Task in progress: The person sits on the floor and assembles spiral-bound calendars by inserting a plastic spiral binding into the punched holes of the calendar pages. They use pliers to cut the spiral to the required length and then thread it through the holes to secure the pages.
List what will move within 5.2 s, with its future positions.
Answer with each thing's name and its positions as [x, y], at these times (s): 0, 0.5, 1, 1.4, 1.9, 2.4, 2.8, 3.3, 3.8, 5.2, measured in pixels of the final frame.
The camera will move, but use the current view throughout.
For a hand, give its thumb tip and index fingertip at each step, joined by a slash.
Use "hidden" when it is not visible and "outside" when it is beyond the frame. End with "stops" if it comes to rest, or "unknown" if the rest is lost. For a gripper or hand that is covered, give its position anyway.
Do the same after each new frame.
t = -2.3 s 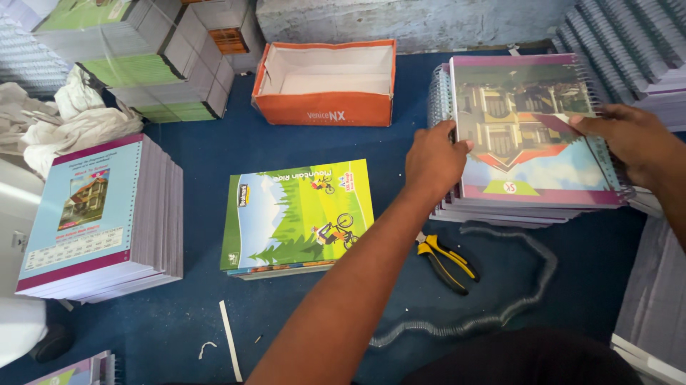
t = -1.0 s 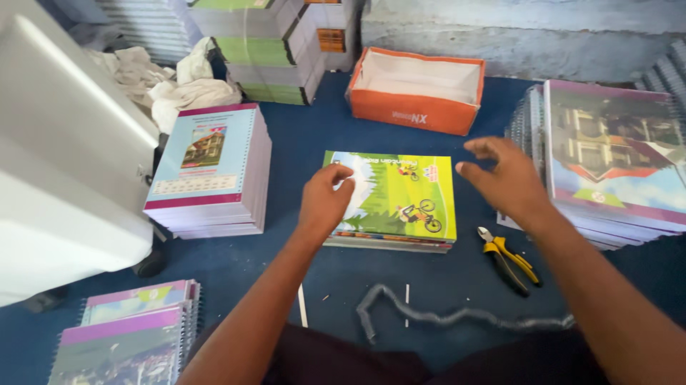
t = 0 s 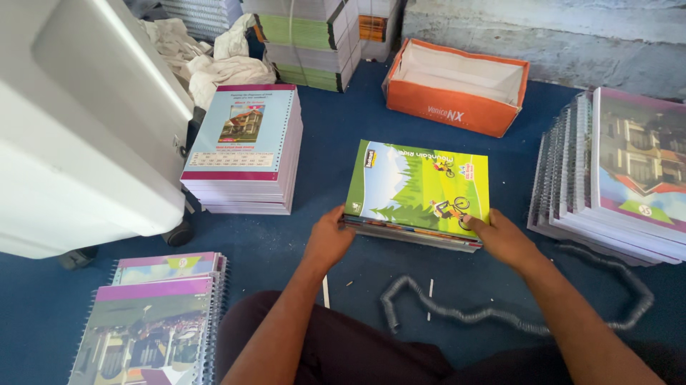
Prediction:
left hand: [350, 229]/[351, 203] [303, 174]/[304, 170] [286, 142]/[269, 138] [290, 150]/[275, 139] [280, 147]/[274, 137] [279, 145]/[274, 136] [278, 144]/[273, 137] [283, 145]/[270, 133] stops
right hand: [466, 218]/[476, 222] [467, 220]/[471, 221] [467, 217]/[494, 203] [485, 200]/[502, 182] [464, 204]/[476, 184] [463, 206]/[476, 185] [463, 205]/[475, 184] [464, 207]/[477, 184] [390, 201]/[393, 177] [282, 196]/[280, 170]

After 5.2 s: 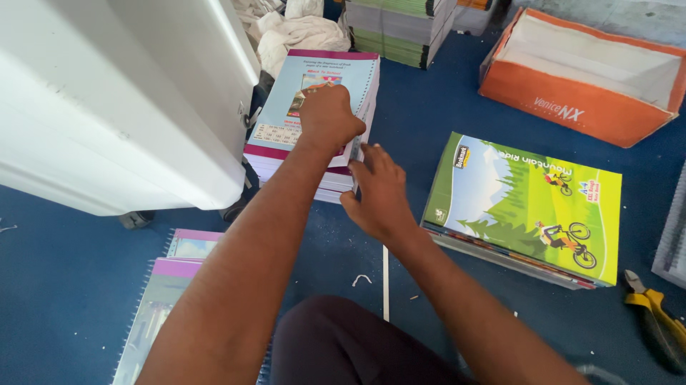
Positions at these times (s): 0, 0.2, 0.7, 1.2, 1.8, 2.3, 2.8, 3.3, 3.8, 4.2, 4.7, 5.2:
punched page set with purple house cover: [313, 107] [313, 107] [311, 106] [313, 107] [315, 104] [322, 108] [399, 96] [428, 147] [477, 199] [500, 223] [508, 248] [512, 252]
left hand: [356, 128]/[343, 112] [355, 128]/[343, 111] [354, 128]/[345, 111] [360, 129]/[342, 108] [370, 109]/[339, 112] [351, 114]/[340, 119] [376, 156]/[346, 148] [409, 155]/[409, 143] [387, 166]/[421, 149] [385, 165]/[425, 177] [437, 227]/[439, 220] [435, 228]/[436, 215]
right hand: [349, 194]/[350, 162] [352, 196]/[351, 164] [351, 189]/[349, 166] [370, 145]/[371, 131] [342, 132]/[328, 143] [366, 128]/[364, 132] [459, 51]/[445, 56] [490, 163]/[464, 113] [667, 305]/[564, 232] [631, 302]/[568, 263] [608, 330]/[556, 295] [590, 300]/[593, 267]

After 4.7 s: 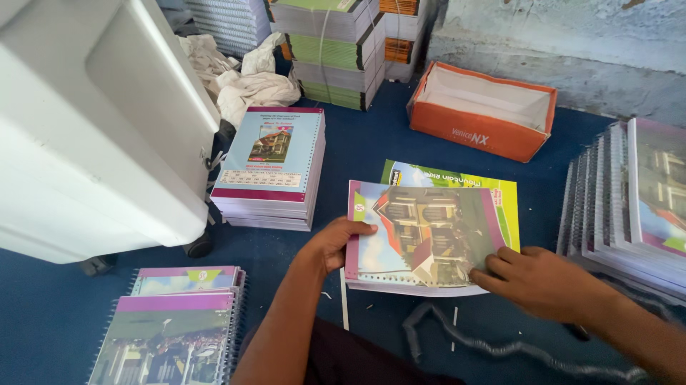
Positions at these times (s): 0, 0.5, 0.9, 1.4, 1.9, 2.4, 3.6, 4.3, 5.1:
punched page set with purple house cover: [424, 235] [427, 238] [429, 235] [438, 228] [459, 190] [471, 185] stops
left hand: [374, 228]/[378, 224] [373, 229]/[375, 220] [376, 222]/[378, 222] [378, 226]/[383, 226] [400, 192]/[397, 172] [399, 197]/[395, 177] [398, 191]/[379, 167] [399, 195]/[387, 173] [392, 202]/[389, 188]
right hand: [504, 290]/[467, 270] [485, 266]/[489, 244] [487, 252]/[498, 226] [509, 233]/[511, 237] [532, 212]/[523, 200] [527, 218]/[535, 187] [518, 211]/[529, 193] [513, 210]/[529, 192] [510, 214]/[519, 199]

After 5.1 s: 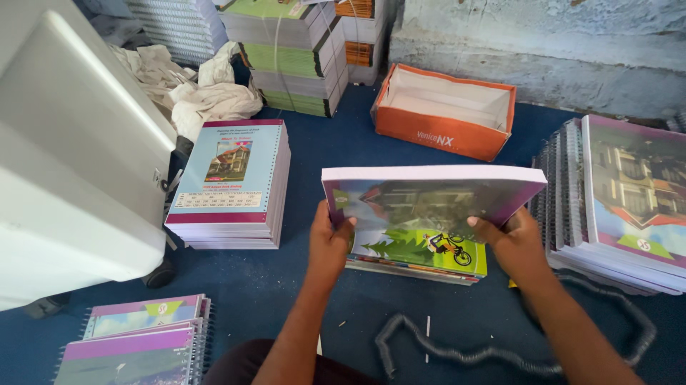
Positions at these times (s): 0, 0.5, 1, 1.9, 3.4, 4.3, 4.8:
punched page set with purple house cover: [431, 201] [426, 207] [425, 223] [420, 237] stops
long clear plastic spiral coil: [512, 358] [512, 358] [512, 358] [512, 358] [492, 331] [490, 341] [509, 356]
left hand: [353, 220]/[349, 205] [357, 220]/[355, 198] [361, 230]/[357, 217] [362, 232]/[328, 198] [353, 299]/[348, 287] [378, 339]/[380, 306] [382, 335]/[386, 314]
right hand: [472, 222]/[480, 206] [479, 223]/[480, 209] [472, 238]/[481, 224] [479, 232]/[513, 208] [554, 280]/[572, 284] [562, 291]/[578, 292] [547, 290]/[548, 289]

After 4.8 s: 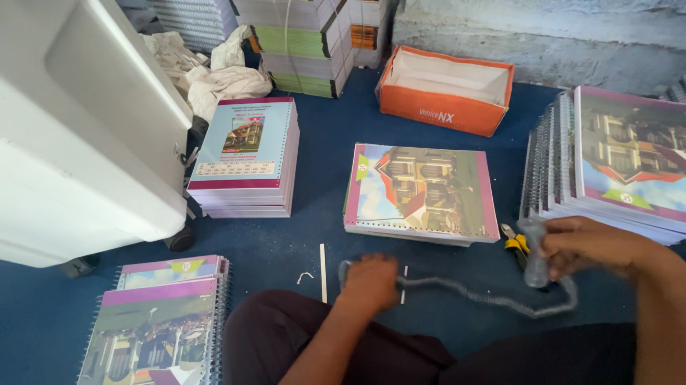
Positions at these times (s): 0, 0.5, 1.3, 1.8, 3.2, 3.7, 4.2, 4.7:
long clear plastic spiral coil: [504, 299] [455, 255] [419, 262] stops
left hand: [388, 290]/[391, 272] [441, 262]/[445, 255] [421, 247]/[421, 248] [423, 250]/[419, 234] [414, 248]/[412, 241] [418, 249]/[415, 241] [415, 238]/[419, 230] [414, 245]/[411, 239]
right hand: [540, 244]/[542, 246] [469, 237]/[459, 220] [415, 266]/[409, 221] [438, 256]/[434, 253] [433, 255]/[429, 254] [427, 261]/[422, 254] [441, 241]/[438, 240] [428, 256]/[428, 248]

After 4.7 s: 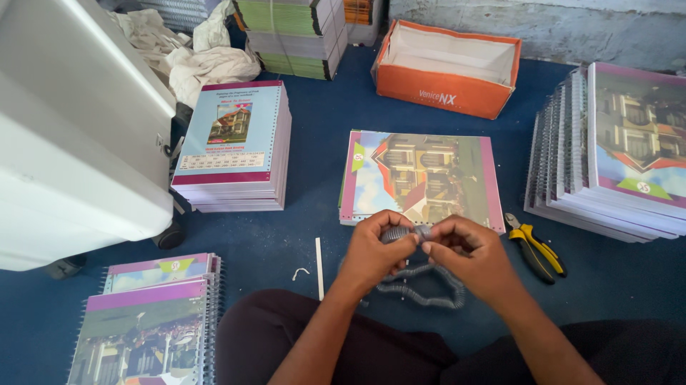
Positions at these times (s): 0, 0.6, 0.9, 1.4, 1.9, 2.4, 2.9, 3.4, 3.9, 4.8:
left hand: [415, 238]/[412, 232] [419, 236]/[424, 232] [412, 234]/[422, 229] [423, 243]/[422, 239] [412, 235]/[425, 229] [424, 247]/[424, 242] [417, 235]/[430, 228] [423, 243]/[426, 237] [417, 235]/[432, 226] [426, 236]/[434, 229]
right hand: [429, 249]/[430, 240] [431, 249]/[428, 226] [437, 247]/[433, 223] [428, 259]/[419, 232] [441, 245]/[436, 221] [428, 262]/[419, 232] [442, 246]/[435, 221] [429, 262]/[419, 230] [443, 246]/[438, 219] [440, 250]/[436, 222]

